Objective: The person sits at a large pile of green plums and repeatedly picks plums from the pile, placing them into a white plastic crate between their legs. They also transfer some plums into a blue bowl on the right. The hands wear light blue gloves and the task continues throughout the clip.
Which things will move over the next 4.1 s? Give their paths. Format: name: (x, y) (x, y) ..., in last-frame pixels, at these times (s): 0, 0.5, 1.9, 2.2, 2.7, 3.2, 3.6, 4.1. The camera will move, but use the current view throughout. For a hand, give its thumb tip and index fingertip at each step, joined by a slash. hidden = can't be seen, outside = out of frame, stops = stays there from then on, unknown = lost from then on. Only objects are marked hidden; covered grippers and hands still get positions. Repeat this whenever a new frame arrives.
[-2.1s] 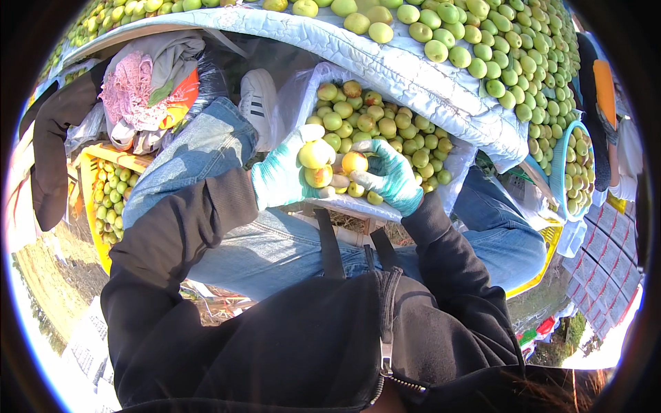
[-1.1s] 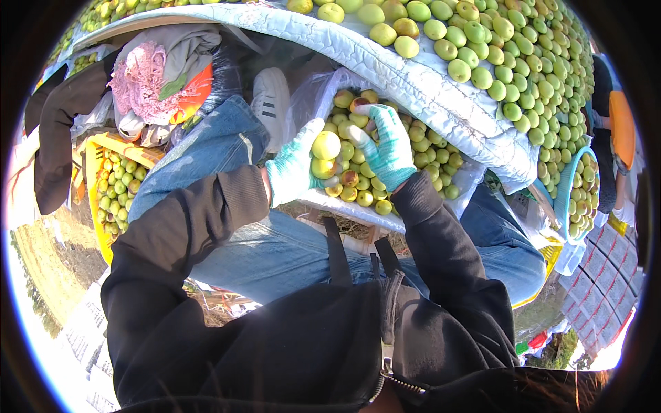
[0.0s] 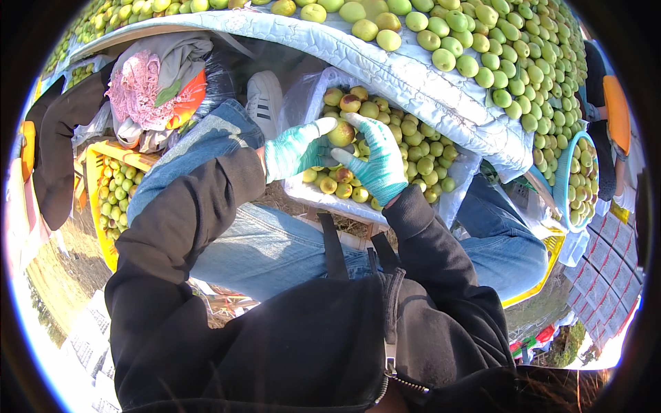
handful of green plums: hidden hidden hidden hidden (497, 78) (504, 80) (513, 77) (537, 72)
left hand: (333, 119)/(348, 131) (310, 107)/(315, 101) outside outside outside outside outside outside
right hand: (338, 155)/(350, 120) (328, 123)/(331, 98) (457, 117)/(456, 96) (458, 99)/(457, 78) (508, 59)/(482, 46) (510, 65)/(490, 48) (528, 62)/(503, 45) (562, 75)/(534, 43)

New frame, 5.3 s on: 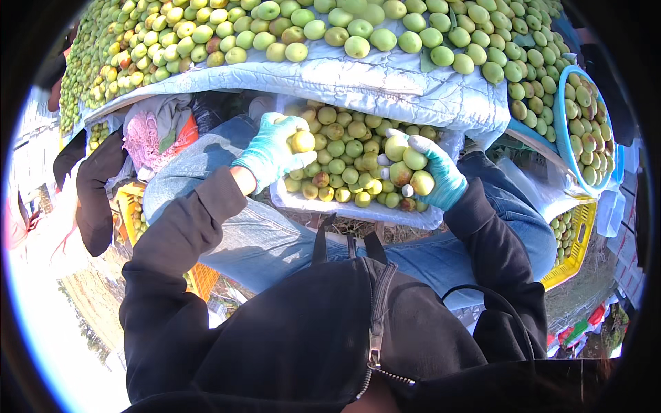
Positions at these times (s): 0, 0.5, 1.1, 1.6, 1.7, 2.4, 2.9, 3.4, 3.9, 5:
left hand: (311, 157)/(308, 126) (302, 179)/(309, 173) (301, 195)/(307, 175) (211, 111)/(202, 99) (196, 101)/(189, 90) (208, 103)/(208, 86) (236, 109)/(228, 88) (313, 85)/(312, 73) (213, 28)/(199, 22) (185, 7)/(172, 7)
right hand: (414, 135)/(389, 135) (402, 182)/(408, 168) (353, 170)/(348, 153) (387, 145)/(391, 121) (388, 144)/(391, 120) (357, 153)/(370, 134) (329, 196)/(326, 181) (340, 163)/(340, 144) (361, 155)/(356, 132) (389, 23)/(366, 18)

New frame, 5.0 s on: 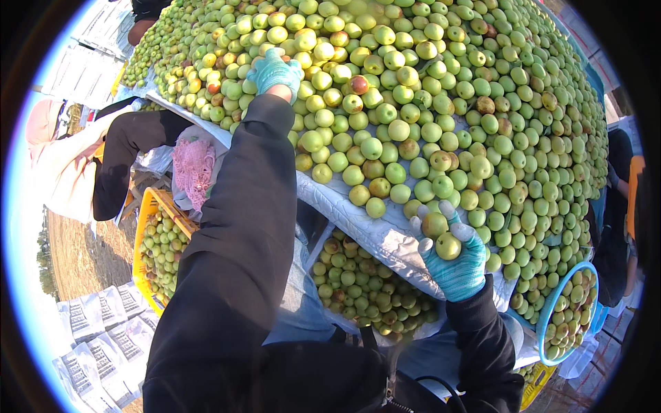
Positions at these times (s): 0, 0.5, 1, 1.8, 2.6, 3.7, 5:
handful of green plums: (441, 236) (442, 241) (455, 231) (444, 235) (433, 262) (382, 303) (395, 288)
red-blushed plum: hidden hidden hidden hidden (381, 161) (328, 271) (319, 256)
left hand: (295, 66)/(282, 55) (396, 94)/(389, 83) (355, 55)/(341, 60) (287, 60)/(280, 49) (385, 182)/(396, 147) (323, 279)/(333, 264) (313, 264)/(324, 248)
right hand: (461, 228)/(445, 205) (464, 213)/(437, 203) (470, 231)/(450, 199) (478, 222)/(437, 211) (421, 283)/(423, 240) (365, 302)/(378, 283) (384, 297)/(400, 278)

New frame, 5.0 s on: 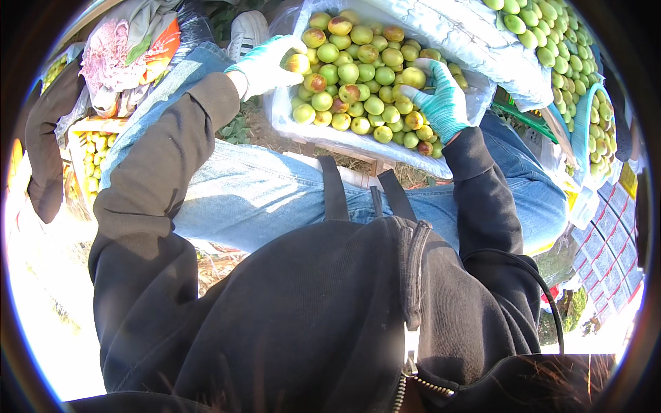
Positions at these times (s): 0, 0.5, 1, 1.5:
left hand: (292, 77)/(301, 52) (302, 123)/(308, 103) (351, 117)/(358, 110) outside
right hand: (403, 91)/(415, 66) (377, 138)/(389, 117) (422, 103)/(437, 97) (472, 91)/(472, 69)

